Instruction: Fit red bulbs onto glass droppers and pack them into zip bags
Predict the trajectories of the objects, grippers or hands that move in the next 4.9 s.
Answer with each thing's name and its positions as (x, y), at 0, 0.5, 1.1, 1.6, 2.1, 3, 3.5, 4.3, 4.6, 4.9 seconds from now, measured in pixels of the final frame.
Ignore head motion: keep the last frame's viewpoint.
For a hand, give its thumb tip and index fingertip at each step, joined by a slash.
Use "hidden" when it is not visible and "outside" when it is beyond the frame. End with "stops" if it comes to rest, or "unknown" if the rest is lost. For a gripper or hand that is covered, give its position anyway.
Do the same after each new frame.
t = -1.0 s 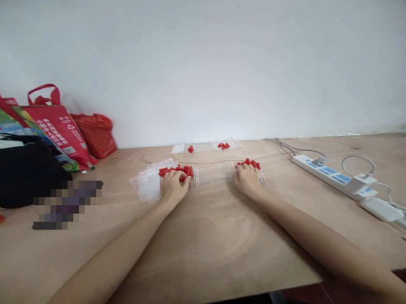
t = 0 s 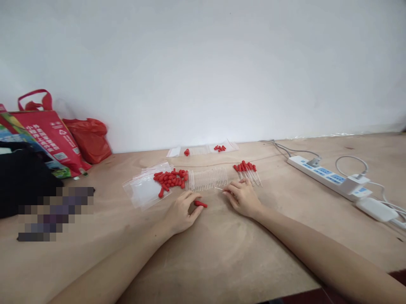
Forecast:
red rubber bulb: (200, 204) (201, 198) (202, 201) (202, 207) (203, 210) (253, 167) stops
glass dropper tube: (221, 190) (215, 197) (212, 201) (214, 204) (213, 208) (257, 174) (257, 176) stops
left hand: (200, 206)/(204, 202) (203, 200)/(205, 201) (205, 202)/(208, 206) (206, 206)/(209, 210) (208, 210)/(209, 213) (201, 204)/(204, 203) (201, 205)/(204, 204) (182, 188)/(179, 183) (182, 187)/(183, 184) (178, 182)/(182, 180)
right hand: (226, 192)/(224, 193) (221, 201)/(216, 200) (218, 204)/(214, 204) (219, 204)/(216, 207) (214, 207)/(215, 212) (257, 172)/(253, 173) (253, 172)/(252, 172) (230, 176)/(230, 177) (230, 175)/(229, 175) (230, 184)/(226, 184)

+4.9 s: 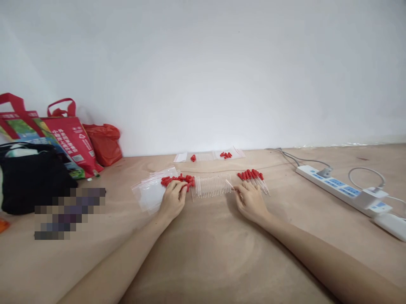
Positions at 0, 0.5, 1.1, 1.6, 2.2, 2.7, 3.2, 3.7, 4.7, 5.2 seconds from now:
red rubber bulb: (185, 189) (205, 198) (204, 202) (206, 210) (207, 214) (226, 177) (247, 172) (237, 177) stops
glass dropper tube: (231, 186) (219, 198) (215, 203) (217, 209) (217, 214) (235, 184) (252, 180) hidden hidden (245, 186)
red rubber bulb: hidden hidden hidden hidden hidden hidden hidden hidden (190, 187) (202, 206)
glass dropper tube: hidden hidden hidden hidden hidden hidden hidden (231, 186) (235, 185) (217, 202)
left hand: (186, 187)/(189, 185) (206, 206)/(202, 203) (206, 204)/(210, 204) (209, 210)/(212, 214) (211, 216)/(213, 219) (203, 209)/(205, 197) (203, 209)/(206, 207) (203, 209)/(206, 207) (194, 185)/(193, 186) (207, 208)/(206, 210)
right hand: (237, 191)/(233, 191) (227, 204)/(223, 205) (223, 208)/(219, 209) (227, 207)/(222, 211) (220, 213)/(221, 221) (239, 188)/(235, 188) (253, 180)/(251, 178) (235, 181)/(237, 186) (240, 190)/(237, 190) (226, 206)/(222, 205)

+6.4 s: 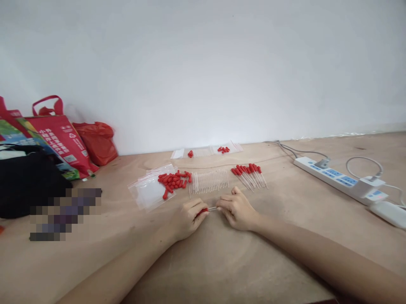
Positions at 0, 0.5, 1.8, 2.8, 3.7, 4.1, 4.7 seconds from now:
red rubber bulb: (203, 210) (208, 199) hidden hidden hidden hidden hidden
glass dropper tube: (214, 209) (219, 199) hidden hidden hidden hidden hidden
red rubber bulb: hidden hidden (182, 186) (202, 201) (205, 206) stops
glass dropper tube: hidden hidden (226, 177) (225, 189) (217, 205) stops
left hand: (207, 211)/(209, 214) (204, 206)/(208, 197) (184, 187)/(183, 185) (204, 201)/(205, 204) (207, 206)/(211, 209) (210, 210)/(211, 213) (211, 210)/(213, 206)
right hand: (221, 208)/(219, 212) (224, 200)/(225, 203) (228, 178)/(230, 177) (232, 195)/(230, 199) (226, 204)/(222, 207) (225, 208)/(227, 214) (224, 203)/(222, 205)

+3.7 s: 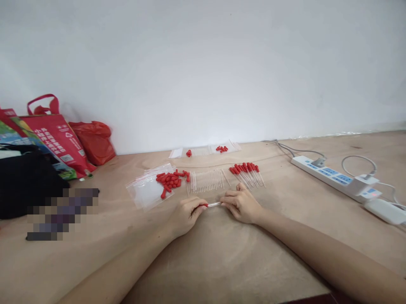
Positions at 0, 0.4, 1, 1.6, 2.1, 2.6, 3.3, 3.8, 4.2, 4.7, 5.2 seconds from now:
red rubber bulb: (203, 205) (204, 208) (204, 206) (245, 167) hidden hidden hidden hidden hidden hidden hidden
glass dropper tube: (214, 204) (215, 207) (215, 204) (249, 174) hidden hidden hidden hidden hidden hidden hidden
red rubber bulb: hidden hidden hidden hidden (179, 181) (184, 173) (202, 200) (200, 196) (202, 200) (204, 207) (205, 208)
glass dropper tube: hidden hidden hidden (226, 178) (227, 178) (225, 174) (223, 186) (212, 195) (213, 200) (215, 205) (214, 207)
left hand: (205, 205)/(209, 208) (208, 209)/(209, 212) (209, 209)/(211, 205) (197, 200)/(199, 199) (186, 180)/(183, 182) (190, 172)/(187, 176) (203, 200)/(205, 203) (202, 198)/(204, 198) (204, 202)/(207, 204) (207, 207)/(208, 210) (209, 210)/(211, 212)
right hand: (224, 203)/(220, 206) (222, 207)/(224, 213) (221, 202)/(219, 204) (248, 171)/(248, 173) (230, 177)/(231, 180) (229, 176)/(232, 177) (234, 190)/(225, 184) (226, 199)/(214, 195) (222, 202)/(215, 200) (224, 205)/(219, 208) (220, 208)/(218, 213)

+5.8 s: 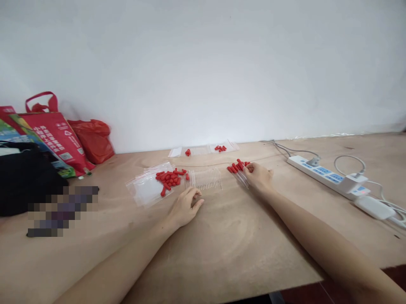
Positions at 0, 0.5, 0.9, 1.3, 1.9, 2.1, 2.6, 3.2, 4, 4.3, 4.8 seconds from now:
red rubber bulb: hidden hidden (187, 175) (186, 175) (202, 203) (202, 199) (202, 197) (204, 205) (202, 201) (233, 165) hidden
glass dropper tube: hidden hidden (221, 179) (219, 175) (223, 188) (213, 196) (213, 198) (213, 203) (214, 200) (241, 172) hidden
left hand: (201, 200)/(201, 199) (201, 201)/(201, 203) (190, 178)/(184, 179) (188, 175)/(185, 179) (206, 205)/(207, 201) (205, 200)/(206, 202) (203, 199)/(206, 200) (207, 204)/(209, 207) (206, 203)/(209, 196) (204, 204)/(206, 193) (195, 194)/(184, 179)
right hand: (247, 168)/(246, 170) (239, 171)/(243, 171) (220, 177)/(225, 181) (221, 176)/(223, 182) (226, 190)/(224, 189) (219, 197)/(217, 198) (218, 200)/(215, 201) (218, 202)/(218, 206) (221, 200)/(219, 202) (243, 173)/(241, 173) (239, 175)/(245, 175)

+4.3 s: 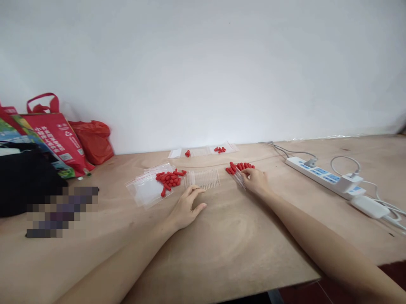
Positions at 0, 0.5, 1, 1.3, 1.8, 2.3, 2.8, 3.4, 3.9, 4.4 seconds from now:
red rubber bulb: hidden hidden (176, 182) (176, 179) (175, 176) (174, 181) (194, 191) (204, 195) (203, 203) (205, 205)
glass dropper tube: hidden hidden hidden (219, 177) (217, 176) (233, 181) (225, 184) (214, 196) (213, 202) (213, 204)
left hand: (204, 204)/(207, 193) (195, 195)/(185, 180) (183, 185)/(178, 181) (178, 182)/(175, 178) (179, 178)/(180, 178) (175, 179)/(178, 180) (195, 192)/(194, 191) (203, 197)/(209, 198) (207, 202)/(210, 206) (209, 206)/(211, 210)
right hand: (243, 173)/(241, 174) (239, 175)/(244, 176) (226, 179)/(228, 180) (221, 176)/(222, 176) (221, 177)/(221, 176) (238, 188)/(233, 183) (231, 187)/(228, 190) (221, 199)/(218, 200) (221, 201)/(218, 205) (218, 204)/(216, 209)

